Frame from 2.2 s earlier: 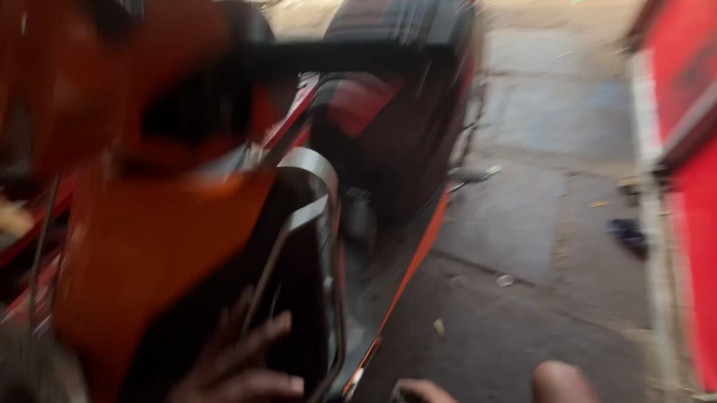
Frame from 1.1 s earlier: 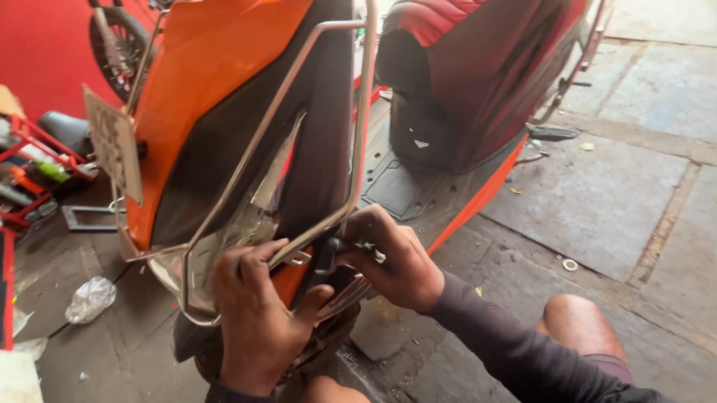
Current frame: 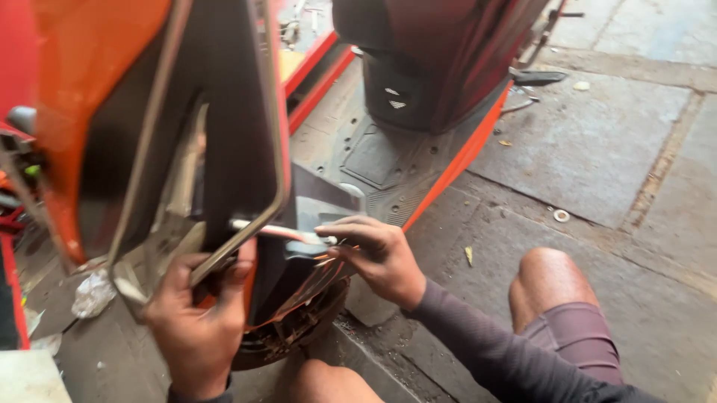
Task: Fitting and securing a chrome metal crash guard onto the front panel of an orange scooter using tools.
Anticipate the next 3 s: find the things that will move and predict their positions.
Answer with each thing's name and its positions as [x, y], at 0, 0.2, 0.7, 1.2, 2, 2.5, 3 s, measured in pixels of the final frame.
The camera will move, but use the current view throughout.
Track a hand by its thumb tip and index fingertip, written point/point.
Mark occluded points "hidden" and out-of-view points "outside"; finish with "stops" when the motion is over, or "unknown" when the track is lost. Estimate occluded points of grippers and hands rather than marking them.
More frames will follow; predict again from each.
metal mounting bracket: [280, 233] [279, 235] [284, 246] [345, 256] [279, 262] stops
left hand: [251, 262]/[228, 267] [246, 262]/[223, 266] [245, 263]/[224, 265] [237, 284]/[225, 261] [249, 264]/[230, 263] [240, 258]/[221, 270] [237, 252]/[216, 266]
right hand: [329, 252]/[321, 228] [325, 251]/[313, 232] [295, 265]/[289, 223] [350, 253]/[328, 235] [306, 249]/[292, 255] [307, 268]/[307, 255] [302, 278]/[305, 236]

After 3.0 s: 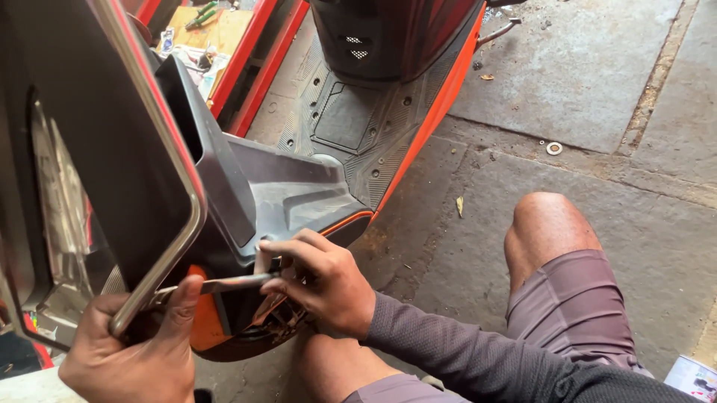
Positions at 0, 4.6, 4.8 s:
chrome tubular crash guard: [123, 201] [118, 190] [136, 173]
metal mounting bracket: [233, 282] [249, 256] [248, 265]
left hand: [184, 280]/[163, 299] [201, 313]/[184, 318] [198, 270]/[179, 276]
right hand: [270, 290]/[263, 243] [292, 231]/[280, 215] [288, 241]/[278, 229]

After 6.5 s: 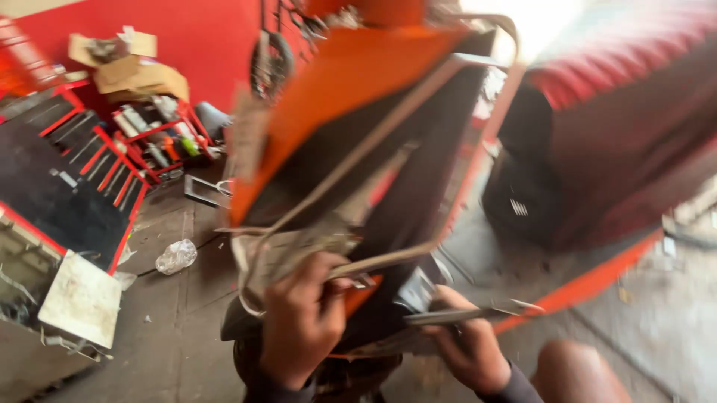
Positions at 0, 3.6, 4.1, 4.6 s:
chrome tubular crash guard: [387, 190] [276, 231] [264, 235] [273, 223]
left hand: [336, 270]/[340, 268] [285, 171]/[299, 156] [282, 176]/[284, 168] [284, 187]/[285, 169]

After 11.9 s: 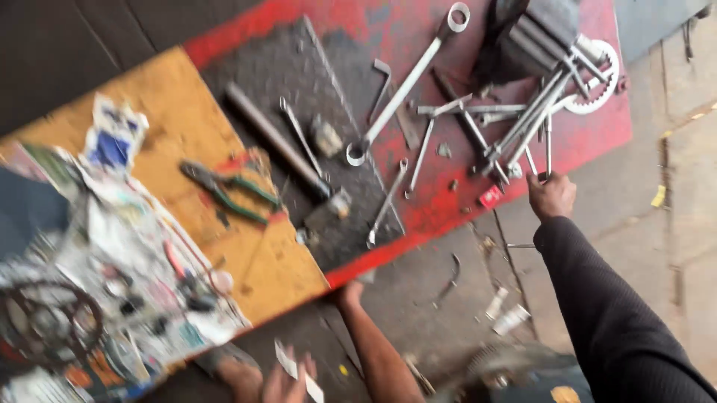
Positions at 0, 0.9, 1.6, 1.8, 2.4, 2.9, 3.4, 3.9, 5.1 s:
T-handle socket wrench: [540, 196] hidden hidden hidden hidden hidden outside outside outside
right hand: [532, 178]/[544, 182] [389, 336]/[400, 310] unknown

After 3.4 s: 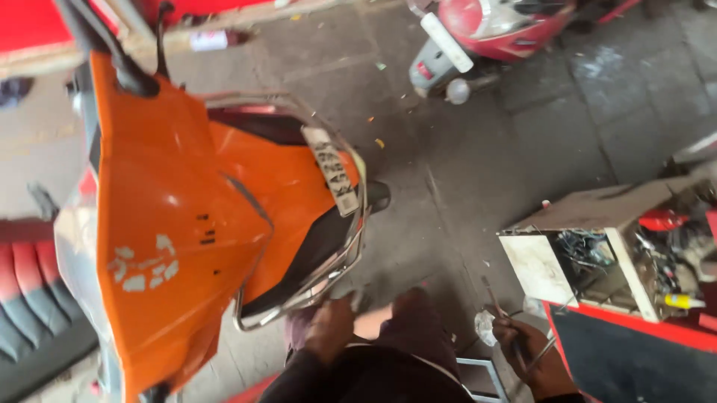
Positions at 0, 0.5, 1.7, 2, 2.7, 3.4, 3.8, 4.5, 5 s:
chrome tubular crash guard: [356, 229] [356, 229] [356, 229] [356, 229] [357, 239] [357, 241] [355, 238] [361, 233] [365, 210]
T-handle socket wrench: [506, 327] [473, 246] [456, 264] [457, 268] [388, 213] [375, 209] [376, 203] [379, 204] [382, 205]
left hand: [354, 317]/[354, 308] [336, 323]/[333, 315] [351, 263]/[353, 263] [357, 255]/[357, 262] [357, 253]/[352, 250] [345, 275]/[336, 264] [347, 276]/[337, 270] [351, 277]/[352, 270] [354, 286]/[345, 285]
right hand: [514, 321]/[502, 316] [492, 258]/[470, 253] [474, 269]/[463, 274] [474, 270]/[466, 279] [375, 227]/[377, 226] [371, 223]/[371, 221] [373, 223]/[375, 221] [369, 222]/[372, 223] [368, 226]/[368, 226]

